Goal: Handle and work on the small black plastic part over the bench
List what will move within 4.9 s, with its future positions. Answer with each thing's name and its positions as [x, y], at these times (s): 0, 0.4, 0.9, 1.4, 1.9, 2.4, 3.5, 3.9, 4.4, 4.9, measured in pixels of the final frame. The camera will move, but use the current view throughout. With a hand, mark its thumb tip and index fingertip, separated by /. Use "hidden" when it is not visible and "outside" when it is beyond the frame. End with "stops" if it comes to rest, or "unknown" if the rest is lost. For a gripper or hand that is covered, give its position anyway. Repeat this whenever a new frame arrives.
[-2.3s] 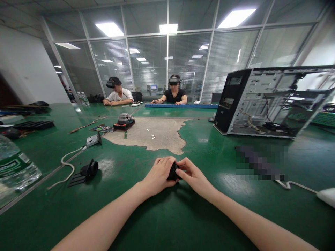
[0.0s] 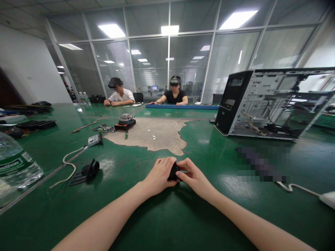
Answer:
left hand: [176, 181]/[179, 164] [176, 181]/[179, 164] [176, 181]/[179, 164] [176, 181]/[178, 164] [175, 180]/[178, 164] [177, 185]/[177, 158] [174, 180]/[178, 159] [178, 178]/[177, 157] [179, 176]/[171, 154] [181, 179]/[172, 163]
right hand: [177, 173]/[179, 168] [178, 174]/[178, 169] [177, 175]/[179, 169] [178, 176]/[178, 169] [177, 177]/[178, 169] [176, 179]/[179, 170] [177, 177]/[181, 168] [179, 174]/[182, 167] [180, 167]/[178, 162] [180, 170]/[180, 167]

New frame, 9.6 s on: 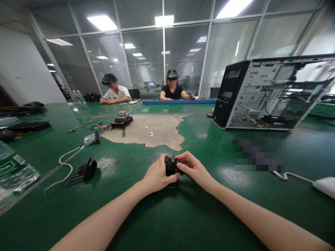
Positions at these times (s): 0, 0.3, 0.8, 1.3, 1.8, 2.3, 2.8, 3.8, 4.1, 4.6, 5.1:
left hand: [178, 174]/[170, 159] [178, 173]/[170, 158] [178, 173]/[170, 158] [178, 172]/[170, 158] [177, 173]/[171, 152] [177, 173]/[172, 158] [177, 171]/[171, 147] [177, 176]/[176, 156] stops

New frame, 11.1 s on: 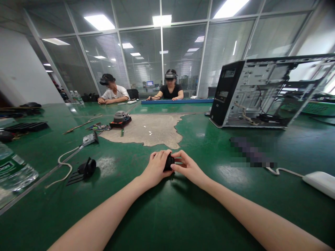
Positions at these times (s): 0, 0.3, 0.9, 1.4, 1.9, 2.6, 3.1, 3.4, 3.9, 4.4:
right hand: [172, 166]/[173, 159] [172, 164]/[172, 156] [172, 165]/[172, 158] [172, 165]/[172, 159] [172, 166]/[172, 159] [173, 167]/[171, 158] [172, 165]/[170, 158] [173, 163]/[170, 157] [173, 161]/[170, 159] [175, 155]/[176, 161]

